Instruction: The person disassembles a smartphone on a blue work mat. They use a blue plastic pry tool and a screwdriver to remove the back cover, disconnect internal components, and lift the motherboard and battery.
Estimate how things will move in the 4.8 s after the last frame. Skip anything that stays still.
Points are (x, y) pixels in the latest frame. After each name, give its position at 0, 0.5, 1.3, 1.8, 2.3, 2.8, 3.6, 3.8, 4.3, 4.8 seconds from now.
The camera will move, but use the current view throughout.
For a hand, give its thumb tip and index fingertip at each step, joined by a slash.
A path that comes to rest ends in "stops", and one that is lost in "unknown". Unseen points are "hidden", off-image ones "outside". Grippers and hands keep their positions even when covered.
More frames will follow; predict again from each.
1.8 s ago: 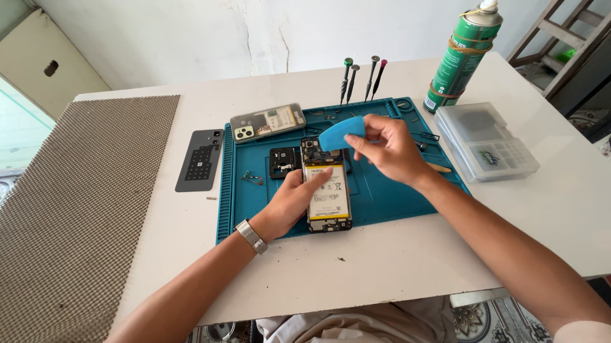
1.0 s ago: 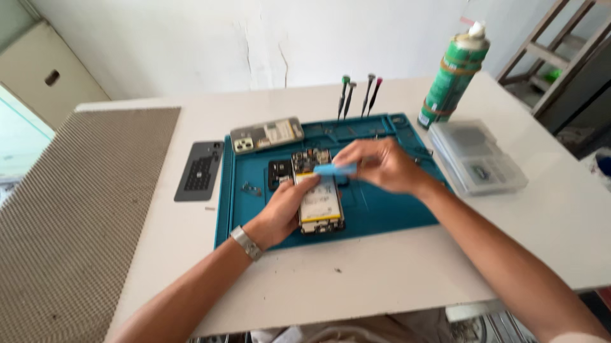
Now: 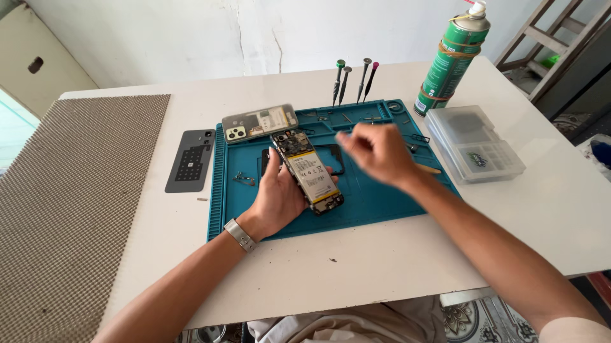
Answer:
blue plastic pry tool: (360, 135) (359, 139) (359, 139) (355, 136) (352, 136) (358, 110) (333, 139) (333, 140) (332, 142) (328, 147)
left hand: (271, 147)/(320, 154) (292, 160)/(316, 156) (297, 170)/(317, 158) (292, 167)/(322, 156) (285, 152)/(322, 158) (279, 146)/(312, 147) stops
right hand: (338, 138)/(355, 155) (306, 181)/(322, 187) (377, 144)/(381, 144) (370, 150)/(362, 133) (357, 148)/(358, 138) (358, 122)/(368, 120) (331, 153)/(348, 153) (332, 153)/(347, 153) (332, 155)/(347, 156) (326, 159)/(341, 156)

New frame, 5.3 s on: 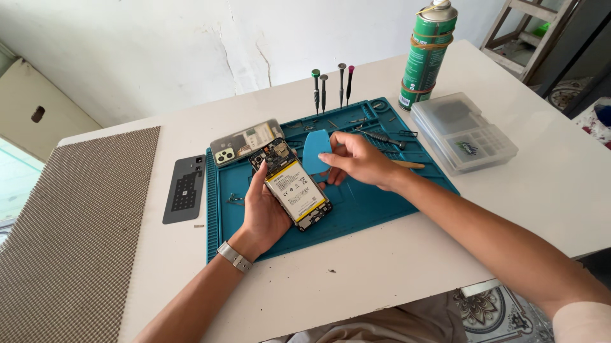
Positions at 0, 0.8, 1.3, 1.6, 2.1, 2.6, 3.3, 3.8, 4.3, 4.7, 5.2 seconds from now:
opened smartphone with white battery: (291, 184) (290, 185) (292, 188) (294, 189) (300, 192) (307, 196) stops
blue plastic pry tool: (317, 152) (309, 156) (309, 156) (311, 153) (329, 147) hidden hidden hidden (339, 174) stops
phone motherboard: (273, 155) (275, 156) (277, 159) (279, 159) (286, 162) (295, 164) stops
left hand: (263, 161)/(300, 155) (253, 162)/(301, 163) (288, 168)/(314, 174) (303, 183)/(310, 176) (308, 188)/(314, 178) (310, 192)/(316, 178) (312, 193)/(317, 182) (312, 195)/(314, 189) (311, 194)/(316, 186) (310, 193)/(315, 185) (310, 207)/(317, 180)
right hand: (321, 157)/(328, 161) (319, 158)/(314, 166) (322, 155)/(317, 164) (323, 154)/(323, 164) (339, 149)/(349, 141) (323, 164)/(322, 161) (314, 180)/(317, 174) (313, 180)/(319, 176) (313, 181)/(318, 175) (311, 176)/(315, 167) (306, 182)/(298, 155)

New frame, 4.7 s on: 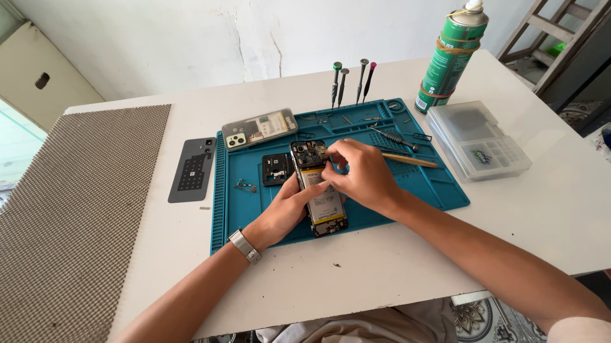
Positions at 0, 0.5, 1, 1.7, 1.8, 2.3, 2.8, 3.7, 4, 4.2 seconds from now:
left hand: (322, 185)/(326, 177) (320, 198)/(328, 173) (323, 198)/(328, 178) (321, 198)/(328, 175) (321, 198)/(329, 177) (322, 199)/(327, 172) (322, 201)/(330, 175) (303, 163)/(333, 174) (306, 163)/(324, 176) (308, 167)/(322, 174)
right hand: (324, 168)/(328, 159) (319, 173)/(314, 145) (322, 170)/(314, 152) (322, 167)/(316, 147) (324, 168)/(317, 149) (323, 170)/(317, 129) (327, 169)/(316, 135) (321, 170)/(314, 136) (334, 173)/(324, 137) (337, 163)/(336, 154)

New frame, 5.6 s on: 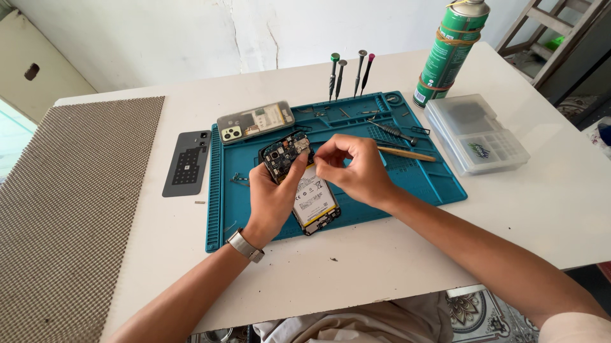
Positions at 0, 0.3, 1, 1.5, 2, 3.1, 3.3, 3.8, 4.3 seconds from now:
phone motherboard: (287, 154) (286, 154) (288, 154) (291, 155) (294, 158) (302, 166) (302, 166) (300, 165) (295, 158)
left hand: (304, 157)/(308, 164) (303, 158)/(308, 164) (306, 160)/(310, 165) (308, 161)/(312, 168) (312, 161)/(313, 169) (318, 172)/(314, 187) (319, 173)/(312, 188) (317, 172)/(311, 187) (312, 164)/(311, 175)
right hand: (315, 164)/(318, 163) (316, 162)/(316, 163) (317, 155)/(314, 156) (318, 152)/(316, 153) (320, 149)/(317, 143) (320, 150)/(327, 145) (321, 150)/(327, 146) (316, 153)/(325, 146) (328, 149)/(331, 139)

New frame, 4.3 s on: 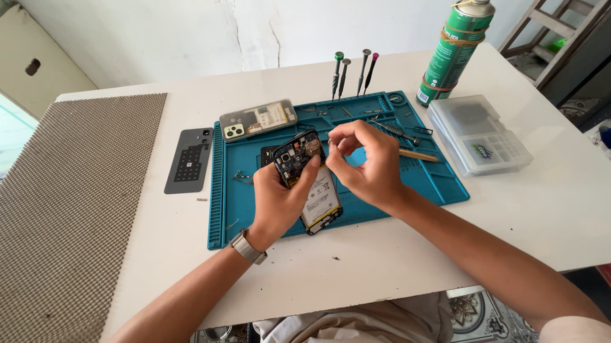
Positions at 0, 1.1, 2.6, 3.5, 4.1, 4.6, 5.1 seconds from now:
phone motherboard: (298, 157) (317, 156) (362, 126) stops
left hand: (314, 164)/(313, 174) (288, 159)/(308, 124) (271, 148)/(295, 127) (271, 147)/(297, 128) (270, 147)/(299, 128) (270, 147)/(317, 142) (293, 157)/(324, 155)
right hand: (331, 149)/(334, 138) (307, 180)/(315, 136) (361, 145)/(361, 108) (350, 135)/(365, 106) (351, 135)/(365, 110) (351, 129)/(365, 108) (325, 181)/(325, 154)

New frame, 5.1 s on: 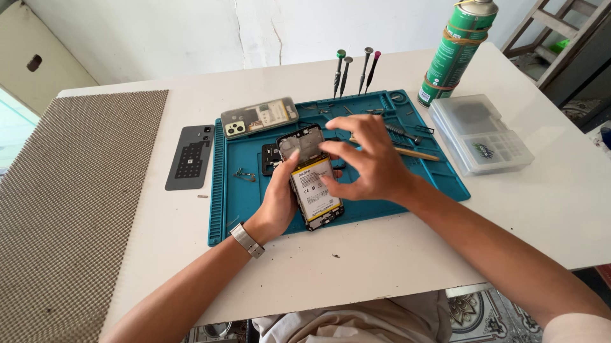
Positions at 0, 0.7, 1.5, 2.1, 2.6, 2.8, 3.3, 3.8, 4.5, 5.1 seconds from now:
opened smartphone with white battery: (311, 178) (311, 177) (312, 178) (309, 180) (305, 147) (319, 162) (327, 196) (327, 197) (333, 196) (333, 196)
left hand: (295, 154)/(325, 152) (300, 162)/(307, 160) (277, 151)/(312, 150) (269, 148)/(312, 147) (257, 147)/(270, 104) (244, 147)/(279, 105) (292, 225)/(296, 166) (291, 224)/(295, 175) (299, 199)/(297, 173) (286, 184)/(286, 178)
right hand: (326, 178)/(327, 151) (325, 166)/(330, 157) (318, 171)/(317, 161) (308, 193)/(306, 148) (318, 189)/(311, 130) (338, 198)/(321, 147) (348, 222)/(330, 178) (351, 220)/(330, 171) (364, 193)/(357, 167) (363, 191)/(356, 170)

